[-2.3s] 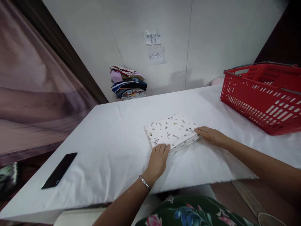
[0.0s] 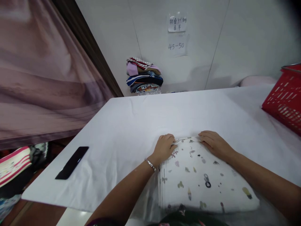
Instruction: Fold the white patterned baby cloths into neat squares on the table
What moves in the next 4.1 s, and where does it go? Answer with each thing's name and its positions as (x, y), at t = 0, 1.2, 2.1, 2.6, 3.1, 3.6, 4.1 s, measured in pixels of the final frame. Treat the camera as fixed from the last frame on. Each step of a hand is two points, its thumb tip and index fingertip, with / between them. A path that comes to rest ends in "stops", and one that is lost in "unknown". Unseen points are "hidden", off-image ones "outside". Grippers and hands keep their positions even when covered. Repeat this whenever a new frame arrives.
white patterned baby cloth: (201, 177) (199, 175) (195, 166) (196, 158) (190, 157) stops
left hand: (176, 146)/(176, 143) (173, 141)/(172, 142) (171, 132)/(166, 129) (166, 142)/(159, 138) (161, 130)/(160, 129) (160, 131)/(160, 131) (160, 130)/(160, 132)
right hand: (203, 142)/(198, 141) (191, 153)/(185, 139) (195, 138)/(198, 136) (198, 133)/(203, 130) unknown

